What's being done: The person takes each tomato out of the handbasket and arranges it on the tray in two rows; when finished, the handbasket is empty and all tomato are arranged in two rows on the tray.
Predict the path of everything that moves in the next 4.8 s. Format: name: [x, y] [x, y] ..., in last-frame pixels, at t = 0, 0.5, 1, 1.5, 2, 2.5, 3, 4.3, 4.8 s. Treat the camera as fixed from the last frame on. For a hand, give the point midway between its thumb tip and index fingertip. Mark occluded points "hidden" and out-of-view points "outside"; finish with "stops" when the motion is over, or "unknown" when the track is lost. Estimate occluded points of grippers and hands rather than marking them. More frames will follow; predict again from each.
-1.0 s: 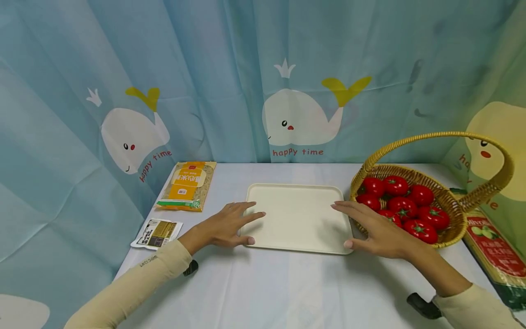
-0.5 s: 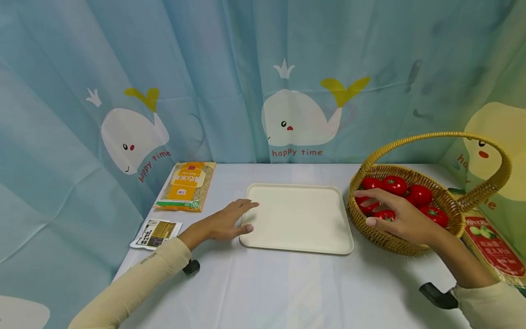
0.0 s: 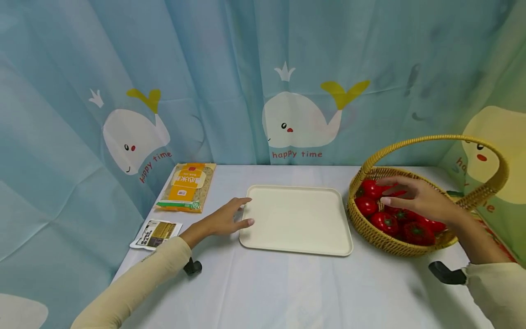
right hand: [390, 193] [401, 179] [406, 172] [406, 177] [404, 179] stops

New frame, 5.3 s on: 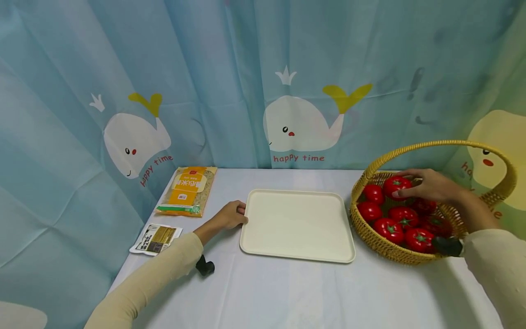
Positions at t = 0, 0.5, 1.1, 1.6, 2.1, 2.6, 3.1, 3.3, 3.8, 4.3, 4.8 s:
red tomato: [397, 187] [394, 190] [393, 202] [380, 214] [361, 219] [340, 215] [322, 206] [312, 204] [296, 202] [289, 201] [284, 197]
right hand: [404, 185] [401, 188] [400, 200] [389, 213] [368, 217] [346, 215] [327, 206] [318, 203] [303, 200] [295, 198] [290, 194]

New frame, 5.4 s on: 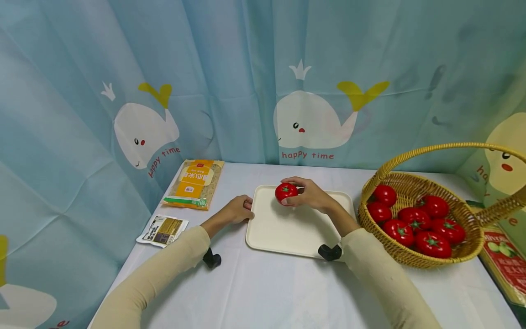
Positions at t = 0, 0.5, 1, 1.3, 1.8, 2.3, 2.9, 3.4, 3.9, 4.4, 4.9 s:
red tomato: [286, 193] [280, 191] [274, 189] [271, 189] [268, 188] stops
right hand: [293, 191] [286, 189] [281, 188] [278, 187] [277, 186] [276, 185] [276, 188] [277, 188] [279, 187] [285, 186] [298, 193]

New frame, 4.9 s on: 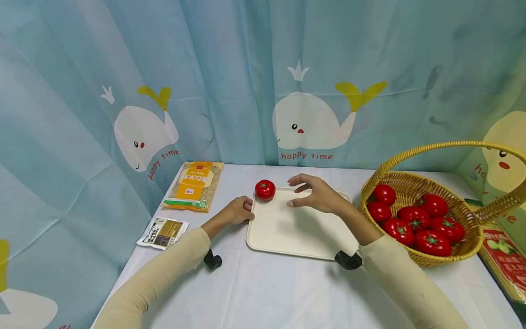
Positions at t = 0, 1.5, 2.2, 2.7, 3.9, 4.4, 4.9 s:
right hand: [298, 193] [394, 207] [404, 189] [401, 181] [393, 186] [391, 189] [391, 191]

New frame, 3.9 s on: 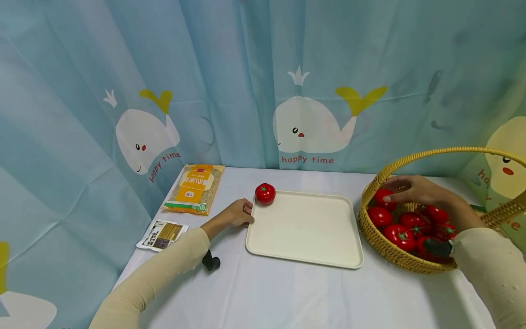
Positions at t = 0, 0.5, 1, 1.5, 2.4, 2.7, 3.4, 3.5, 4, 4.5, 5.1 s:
red tomato: [385, 198] [384, 198] [385, 198] [388, 196] [395, 195] [396, 195] [395, 197] [395, 198] [391, 210] [370, 217] [354, 212]
right hand: [395, 191] [392, 194] [392, 195] [396, 193] [403, 192] [405, 192] [406, 195] [407, 196] [405, 209] [383, 216] [366, 210]

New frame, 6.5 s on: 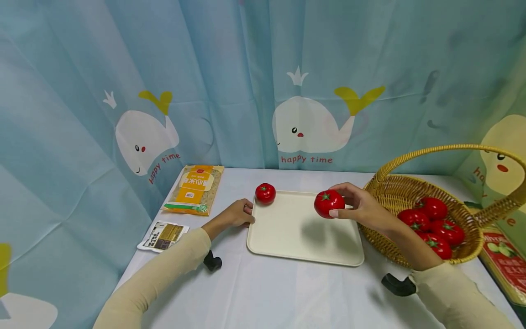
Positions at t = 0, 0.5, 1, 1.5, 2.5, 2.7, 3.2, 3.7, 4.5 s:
red tomato: [330, 204] [324, 204] [320, 204] [314, 203] [306, 201] [304, 200] [302, 198] [300, 194] [297, 193]
right hand: [340, 202] [333, 200] [328, 203] [322, 201] [314, 200] [312, 200] [309, 196] [308, 192] [306, 191]

